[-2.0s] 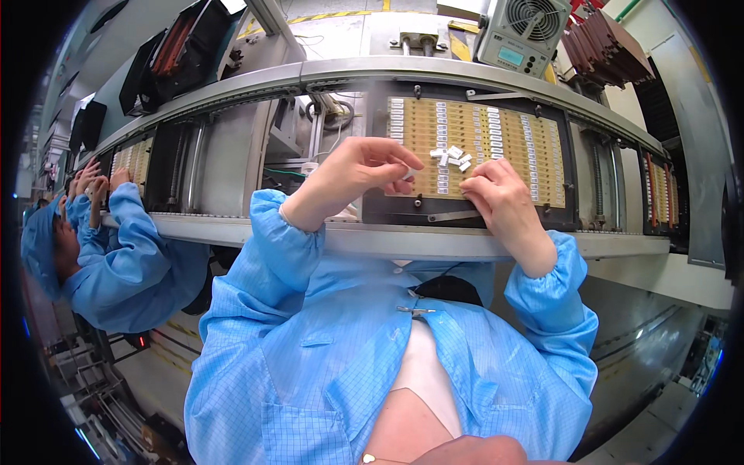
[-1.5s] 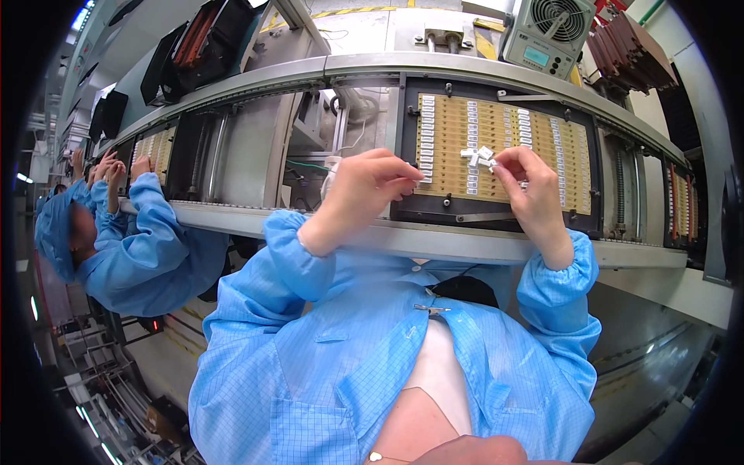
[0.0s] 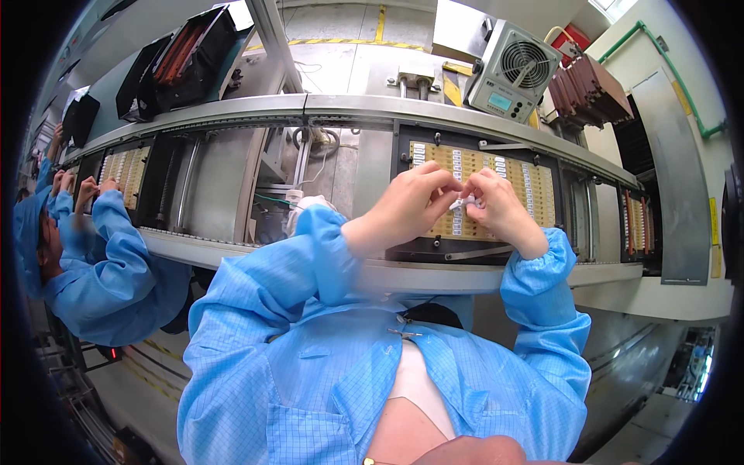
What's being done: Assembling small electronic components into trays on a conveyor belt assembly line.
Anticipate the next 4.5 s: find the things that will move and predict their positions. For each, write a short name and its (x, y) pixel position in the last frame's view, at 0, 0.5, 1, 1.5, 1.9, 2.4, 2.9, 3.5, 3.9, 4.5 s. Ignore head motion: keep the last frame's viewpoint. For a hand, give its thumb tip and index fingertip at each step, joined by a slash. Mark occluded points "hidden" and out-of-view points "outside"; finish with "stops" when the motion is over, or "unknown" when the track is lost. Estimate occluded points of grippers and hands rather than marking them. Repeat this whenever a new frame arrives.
black carrier tray with yellow circuit boards: (481, 193) (481, 193) (481, 193) (529, 207) (531, 211) (508, 203) (492, 199) (451, 200) (468, 199) (468, 199)
orange hold-down bar: hidden hidden hidden hidden hidden hidden hidden (407, 91) (512, 175) (553, 195)
orange hold-down bar: hidden hidden hidden hidden hidden hidden hidden (391, 91) (501, 175) (546, 194)
bunch of small white connectors: (464, 201) (419, 186) (435, 187) hidden hidden hidden hidden hidden hidden hidden
left hand: (452, 197)/(455, 190) (411, 146)/(432, 168) (428, 154)/(447, 176) (137, 72)/(152, 69) (196, 64)/(190, 69) (225, 71)/(212, 75) (215, 79)/(211, 80) (379, 145)/(383, 142) (490, 225)/(482, 213) (493, 263)/(492, 248)
right hand: (471, 205)/(467, 195) (453, 203)/(454, 190) (474, 172)/(473, 165) (598, 197)/(601, 199) (591, 202)/(590, 216) (564, 200)/(575, 194) (556, 198)/(567, 191) (516, 189)/(519, 174) (503, 189)/(494, 189) (550, 201)/(544, 199)

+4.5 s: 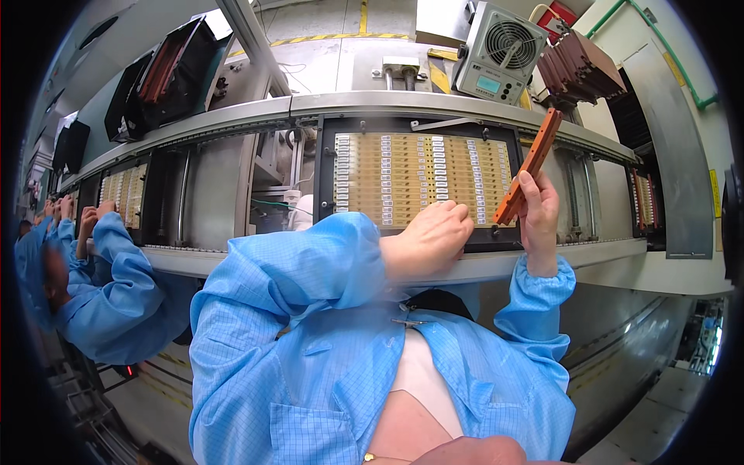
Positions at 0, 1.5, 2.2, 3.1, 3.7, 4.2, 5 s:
black carrier tray with yellow circuit boards: (421, 180) (421, 180) (421, 180) (421, 180) (479, 189) (493, 190) (525, 194)
orange hold-down bar: (529, 166) (471, 180) (461, 177) (466, 178) (530, 188) stops
orange hold-down bar: (525, 166) (412, 191) (412, 191) (412, 191) (467, 180) (456, 177) (458, 182)
left hand: (460, 252)/(458, 235) (407, 136)/(403, 129) (446, 116)/(441, 115) (473, 162)/(460, 144) (395, 151)/(400, 131) (406, 149)/(416, 135) (440, 154)/(459, 153)
right hand: (525, 174)/(518, 172) (453, 186)/(458, 160) (465, 212)/(477, 179) (474, 214)/(484, 183) (449, 193)/(460, 165) (443, 193)/(444, 164) (458, 229)/(466, 194)

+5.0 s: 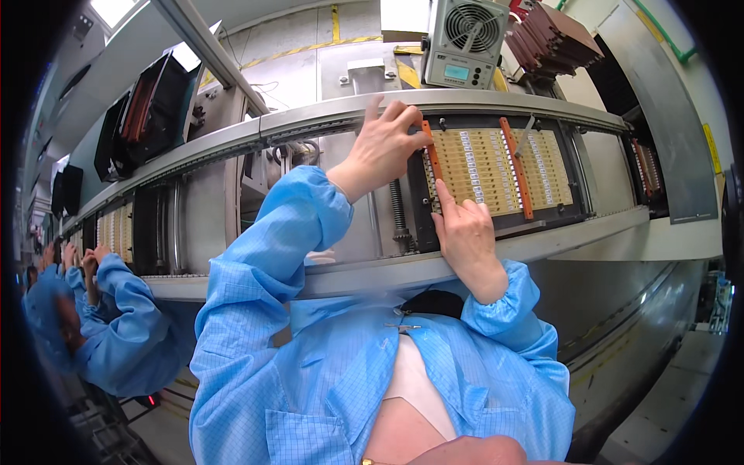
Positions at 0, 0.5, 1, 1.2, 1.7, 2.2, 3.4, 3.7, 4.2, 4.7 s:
black carrier tray with yellow circuit boards: (495, 172) (495, 172) (495, 172) (495, 172) (495, 172) (508, 170) (554, 174) stops
black carrier tray with yellow circuit boards: (115, 232) (115, 232) (115, 232) (115, 232) (115, 232) (115, 232) (110, 235) (118, 242) (169, 241) (277, 212)
orange hold-down bar: (436, 170) (432, 142) (447, 172) (454, 186) (458, 179) (455, 171) (512, 182) stops
left hand: (408, 145)/(427, 140) (546, 228)/(548, 225) (537, 182)/(535, 177) (490, 159)/(489, 155) (454, 176)/(452, 168) (290, 160)/(290, 155) (157, 221)/(150, 221) (174, 222)/(171, 220) (279, 229)/(288, 217) (427, 239)/(437, 219)
right hand: (438, 217)/(440, 181) (447, 218)/(450, 199) (455, 220)/(454, 210) (462, 216)/(462, 186) (457, 215)/(465, 191) (457, 211)/(466, 187) (472, 172)/(482, 169) (377, 195)/(385, 185) (388, 222)/(394, 211) (418, 164)/(415, 159)

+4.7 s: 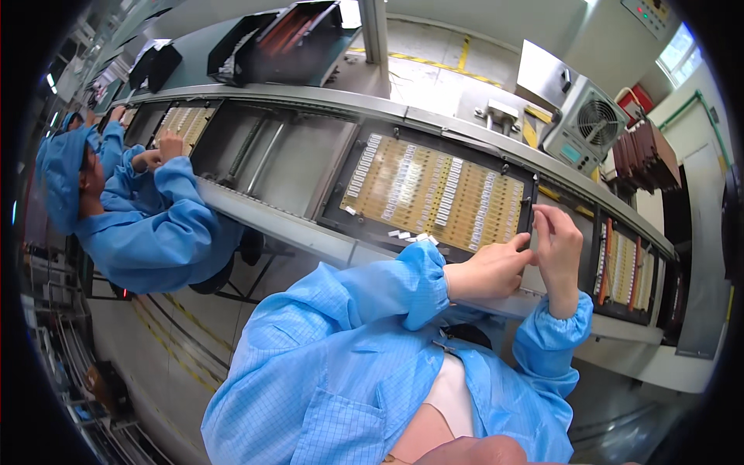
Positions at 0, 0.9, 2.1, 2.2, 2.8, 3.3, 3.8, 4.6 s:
black carrier tray with yellow circuit boards: (431, 193) (463, 197) stops
left hand: (516, 277)/(531, 264) (373, 202)/(373, 198) (368, 201)/(376, 190) (369, 201)/(375, 191) (389, 200)/(384, 198) (437, 245)/(433, 239) (439, 220)/(434, 213) (406, 220)/(407, 214)
right hand: (542, 214)/(540, 208) (458, 243)/(457, 235) (474, 231)/(471, 225) (474, 232)/(471, 226) (479, 239)/(479, 233) (491, 244)/(491, 238) (493, 244)/(493, 239) (466, 250)/(469, 245)

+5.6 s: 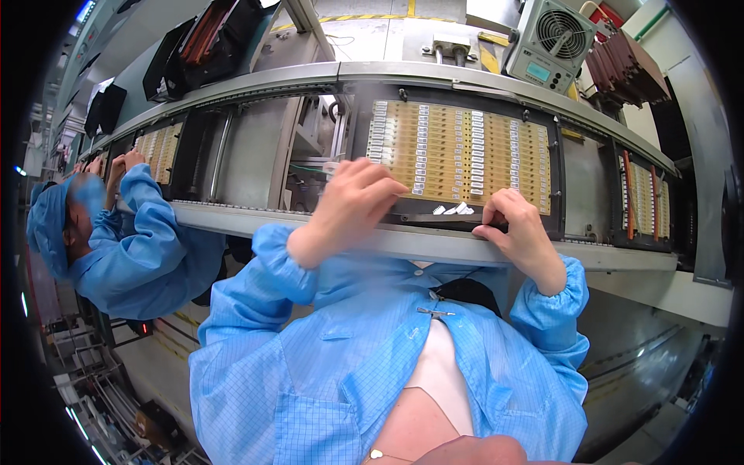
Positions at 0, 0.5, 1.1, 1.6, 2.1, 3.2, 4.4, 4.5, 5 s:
bunch of small white connectors: (453, 209) (468, 212) (455, 202) (469, 203) (469, 203) (469, 203) (469, 203) (472, 201) (461, 180)
left hand: (390, 199)/(400, 190) (446, 217)/(451, 210) (442, 206)/(441, 201) (437, 212)/(441, 203) (457, 193)/(458, 186) (505, 198)/(505, 195) (462, 129)/(480, 157) (449, 121)/(468, 147) (414, 121)/(432, 148)
right hand: (480, 232)/(491, 219) (497, 213)/(497, 202) (476, 203)/(474, 191) (467, 188)/(459, 177) (526, 189)/(519, 177) (543, 188)/(543, 182) (492, 191)/(493, 175) (478, 200)/(481, 186) (460, 184)/(462, 173)

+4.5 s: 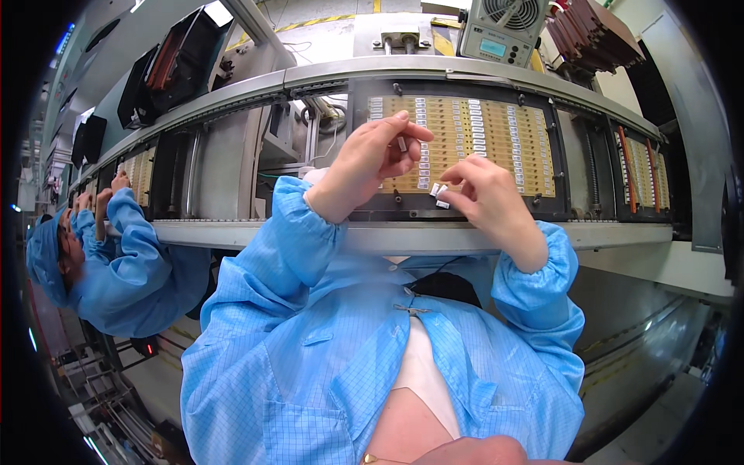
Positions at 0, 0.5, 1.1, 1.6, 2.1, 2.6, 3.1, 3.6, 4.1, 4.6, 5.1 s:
black carrier tray with yellow circuit boards: (460, 146) (460, 146) (490, 144) (496, 150) (461, 147) (448, 146) (406, 148) (413, 142) stops
black hold-down bar: hidden hidden hidden hidden hidden hidden (164, 36) (407, 107) (433, 125) (441, 123) (439, 130)
black hold-down bar: hidden hidden hidden hidden hidden hidden (167, 36) (420, 107) (386, 137) (389, 135) (383, 144)
bunch of small white connectors: (439, 194) (423, 173) (241, 113) hidden hidden hidden hidden hidden hidden hidden hidden
left hand: (404, 113)/(430, 137) (369, 118)/(392, 144) (230, 100)/(242, 94) (102, 88)/(113, 86) (162, 67)/(160, 68) (187, 59)/(182, 66) (163, 67)/(169, 68) (361, 144)/(361, 138) (362, 188)/(371, 157) (371, 170)/(374, 151) (405, 72)/(398, 67)
right hand: (448, 192)/(450, 177) (425, 178)/(426, 165) (567, 128)/(576, 127) (568, 140)/(580, 144) (537, 142)/(557, 136) (521, 148)/(549, 133) (479, 125)/(503, 108) (423, 103)/(415, 102) (436, 142)/(443, 112) (440, 142)/(444, 112) (432, 177)/(448, 134)

